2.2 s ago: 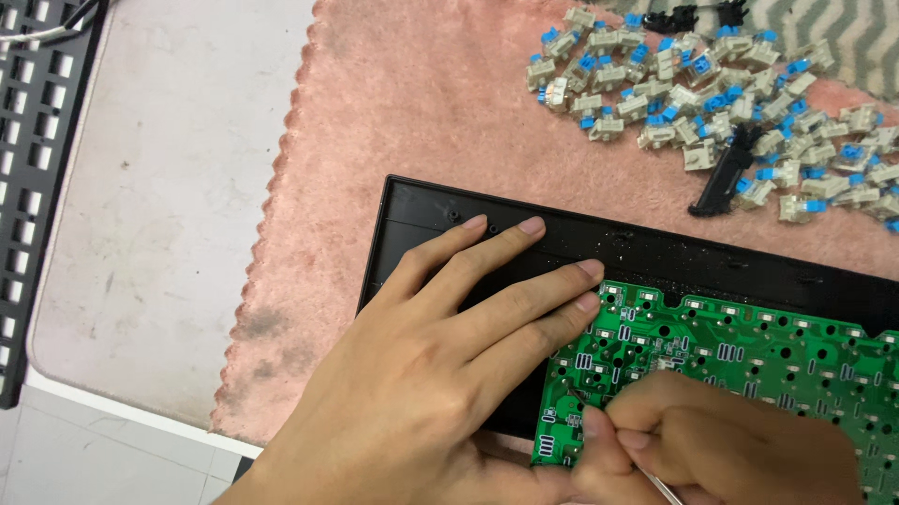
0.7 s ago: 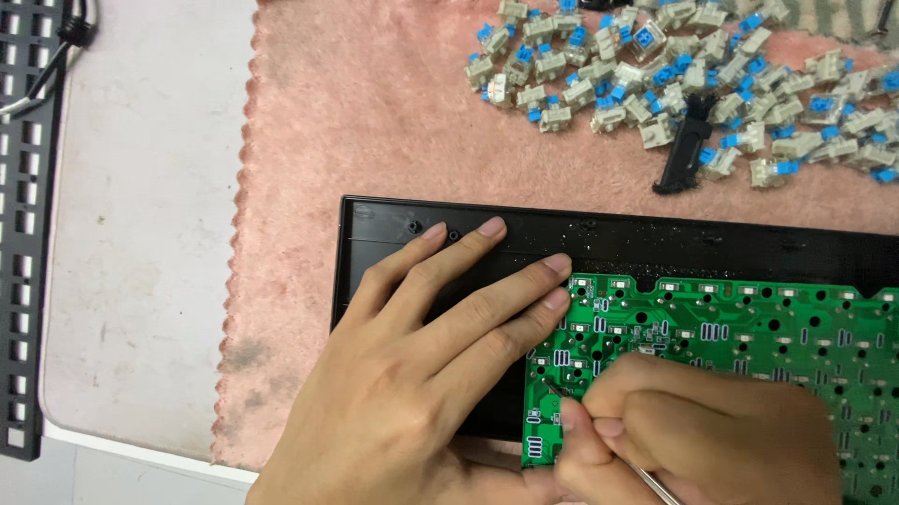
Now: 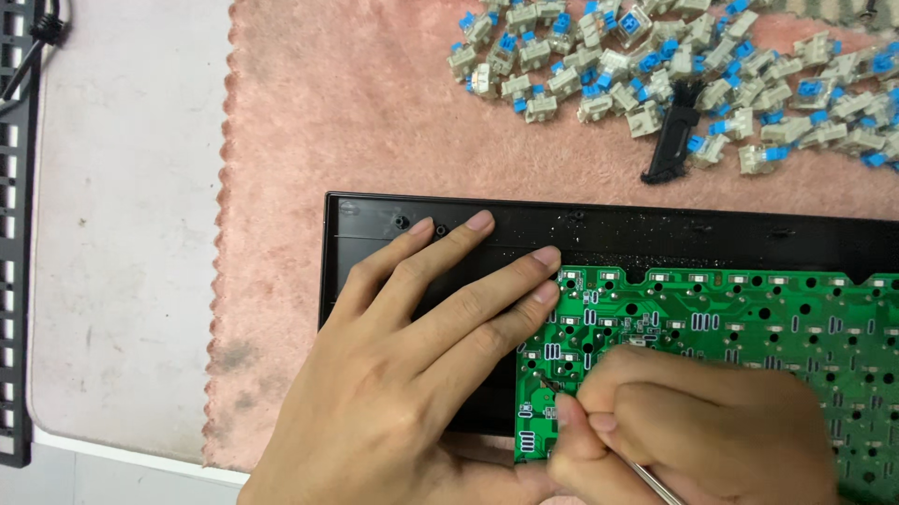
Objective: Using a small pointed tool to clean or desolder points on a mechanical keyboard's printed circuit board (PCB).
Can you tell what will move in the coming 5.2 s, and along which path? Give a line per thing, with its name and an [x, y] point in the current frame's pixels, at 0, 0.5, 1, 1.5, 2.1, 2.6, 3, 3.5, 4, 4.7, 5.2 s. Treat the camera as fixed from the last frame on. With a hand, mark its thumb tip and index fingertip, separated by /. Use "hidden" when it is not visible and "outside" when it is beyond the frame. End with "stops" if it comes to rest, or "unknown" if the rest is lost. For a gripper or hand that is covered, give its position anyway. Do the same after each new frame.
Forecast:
left hand: [571, 438]/[560, 289] [570, 439]/[558, 290] [564, 444]/[553, 293] [556, 426]/[549, 294] [558, 421]/[550, 293] [555, 429]/[551, 293] [539, 414]/[549, 297] [528, 403]/[549, 298] [532, 406]/[549, 297] [538, 410]/[553, 297] [544, 416]/[554, 297]
right hand: [576, 383]/[644, 460] [568, 380]/[643, 460] [572, 388]/[635, 465] [572, 385]/[649, 471] [571, 387]/[646, 471] [574, 385]/[643, 462] [566, 391]/[640, 465] [567, 388]/[623, 457] [569, 384]/[621, 456] [565, 382]/[627, 454] [563, 383]/[631, 458]

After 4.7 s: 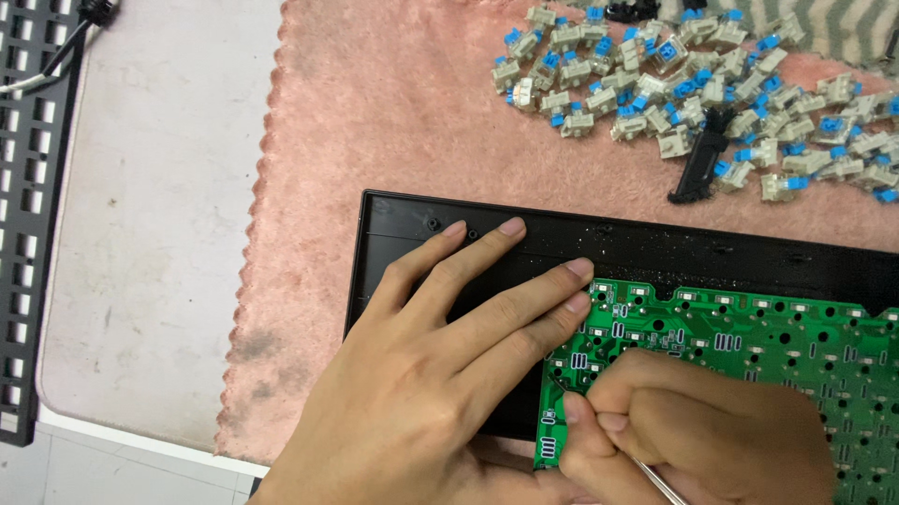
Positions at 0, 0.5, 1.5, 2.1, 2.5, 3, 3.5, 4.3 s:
small silver precision screwdriver: [628, 454] [633, 456] [627, 457] [886, 345] [828, 163] outside [646, 488] [787, 396]
small black cleaning brush: [701, 159] [701, 159] [701, 159] [701, 159] [683, 181] [690, 360] hidden hidden
left hand: [571, 413]/[589, 305] [576, 419]/[589, 305] [573, 407]/[589, 303] outside/[594, 324] outside/[582, 411] outside outside/[641, 503] outside/[646, 502]
right hand: [585, 390]/[646, 462] [584, 390]/[652, 466] [587, 391]/[648, 466] [792, 287]/[806, 276] [673, 230]/[746, 218] [721, 404]/outside outside [638, 368]/[706, 405]

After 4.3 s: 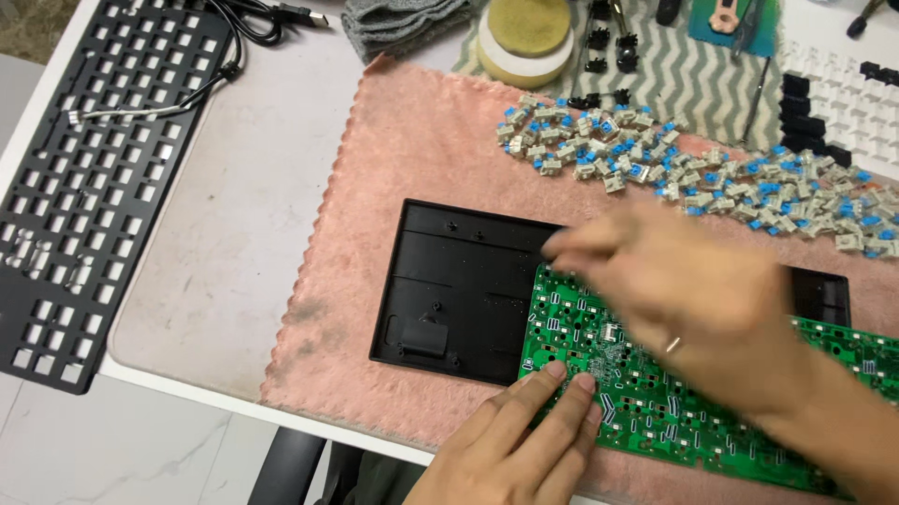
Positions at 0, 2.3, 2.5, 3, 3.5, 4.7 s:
small silver precision screwdriver: [657, 288] [633, 340] [633, 342] [635, 343] [638, 338] [653, 339]
right hand: [580, 279]/[621, 306] [581, 324]/[593, 342] [580, 333]/[609, 349] [580, 330]/[602, 349] [587, 328]/[590, 338] [595, 323]/[626, 342]

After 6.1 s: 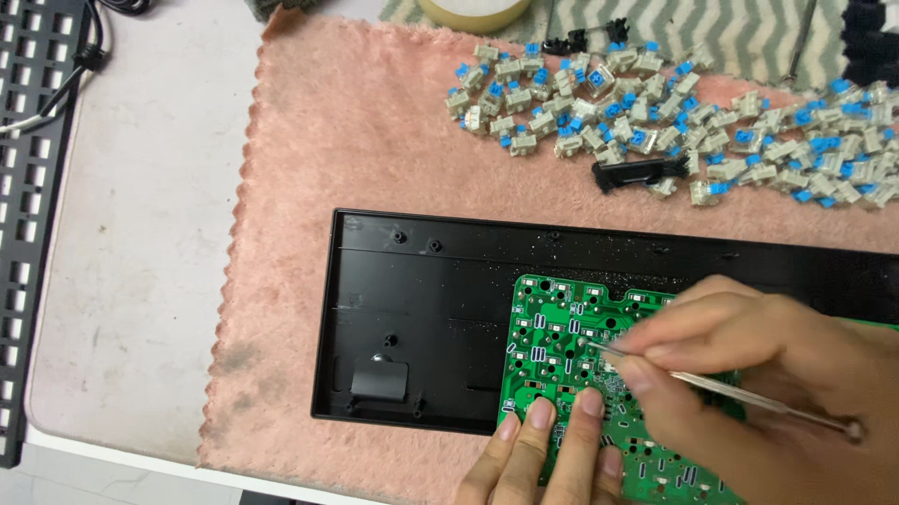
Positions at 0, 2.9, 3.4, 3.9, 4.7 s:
small silver precision screwdriver: [716, 387] [614, 438] stops
right hand: [629, 374]/[658, 373] [572, 395]/[647, 460] [568, 405]/[645, 462] [565, 390]/[653, 451] [565, 393]/[658, 451]

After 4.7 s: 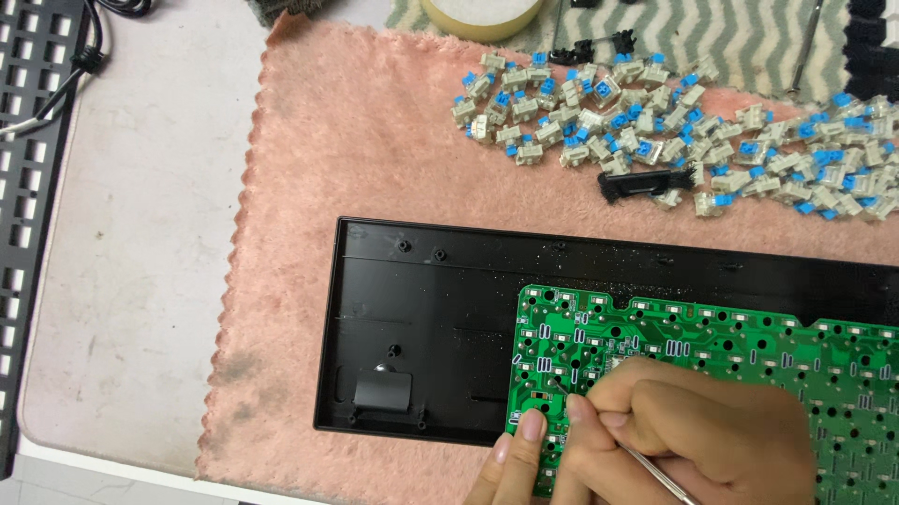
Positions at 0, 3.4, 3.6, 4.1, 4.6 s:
right hand: [573, 406]/[670, 468] [582, 391]/[649, 466] [585, 399]/[664, 464] [584, 400]/[666, 463] [589, 405]/[660, 471]

